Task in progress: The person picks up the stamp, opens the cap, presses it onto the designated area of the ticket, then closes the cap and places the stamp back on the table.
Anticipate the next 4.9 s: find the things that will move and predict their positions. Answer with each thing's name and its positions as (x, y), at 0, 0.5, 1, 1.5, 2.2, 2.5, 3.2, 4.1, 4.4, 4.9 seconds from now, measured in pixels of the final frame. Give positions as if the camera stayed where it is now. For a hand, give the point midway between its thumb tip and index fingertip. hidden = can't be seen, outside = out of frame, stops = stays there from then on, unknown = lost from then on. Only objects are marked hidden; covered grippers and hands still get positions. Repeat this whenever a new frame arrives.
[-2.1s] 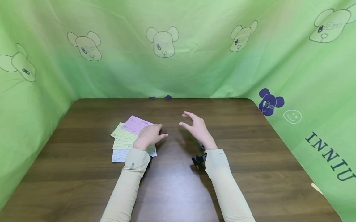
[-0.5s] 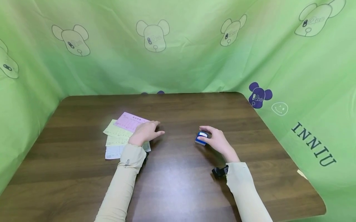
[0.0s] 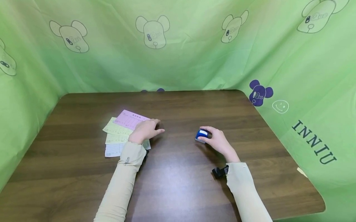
blue stamp: (202, 135) (202, 135) (202, 134) (203, 135) (202, 135) (201, 135) (199, 131) (192, 128) (189, 128) (184, 127)
clear stamp cap: (199, 141) (199, 141) (199, 140) (199, 141) (198, 141) (198, 140) (196, 137) (188, 134) (186, 134) (180, 133)
right hand: (209, 133) (209, 133) (209, 134) (210, 134) (210, 135) (209, 134) (206, 133) (198, 130) (196, 130) (191, 128)

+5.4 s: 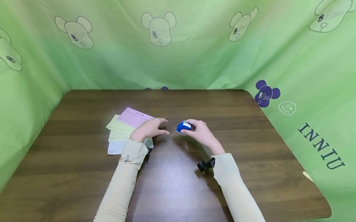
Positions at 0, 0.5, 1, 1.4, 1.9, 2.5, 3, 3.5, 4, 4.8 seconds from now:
blue stamp: (184, 126) (181, 126) (177, 126) (175, 123) (172, 120) stops
clear stamp cap: (179, 132) (175, 131) (171, 129) (167, 126) (164, 121) stops
right hand: (191, 128) (188, 127) (184, 127) (182, 124) (180, 120) stops

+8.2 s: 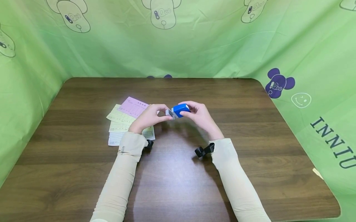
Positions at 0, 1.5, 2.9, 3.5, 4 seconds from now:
clear stamp cap: (169, 113) (166, 113) (157, 110) (144, 107) (137, 108)
left hand: (181, 117) (177, 114) (166, 112) (154, 109) (147, 110)

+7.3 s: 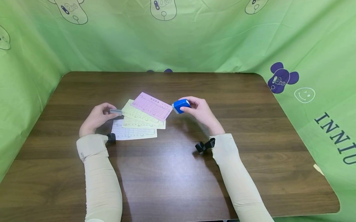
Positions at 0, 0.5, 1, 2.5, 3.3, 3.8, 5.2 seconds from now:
left hand: (126, 112) (124, 114) (122, 115) (143, 103) (145, 100) (146, 101) (149, 101)

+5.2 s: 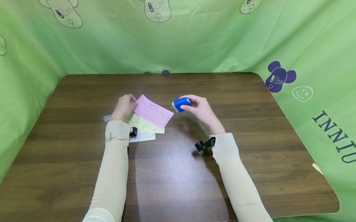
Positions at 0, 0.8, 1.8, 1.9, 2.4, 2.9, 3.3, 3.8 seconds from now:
blue stamp: (181, 104) (181, 104) (180, 107) (180, 109) (179, 115) (180, 120) (181, 121) (181, 122)
pink paper ticket: (154, 111) (154, 108) (161, 116) (163, 116) (165, 124) (164, 130) (165, 135) (165, 136)
left hand: (146, 103) (145, 102) (152, 114) (153, 115) (154, 122) (153, 129) (153, 137) (158, 135)
right hand: (190, 103) (190, 102) (188, 106) (188, 108) (187, 114) (188, 119) (188, 120) (189, 122)

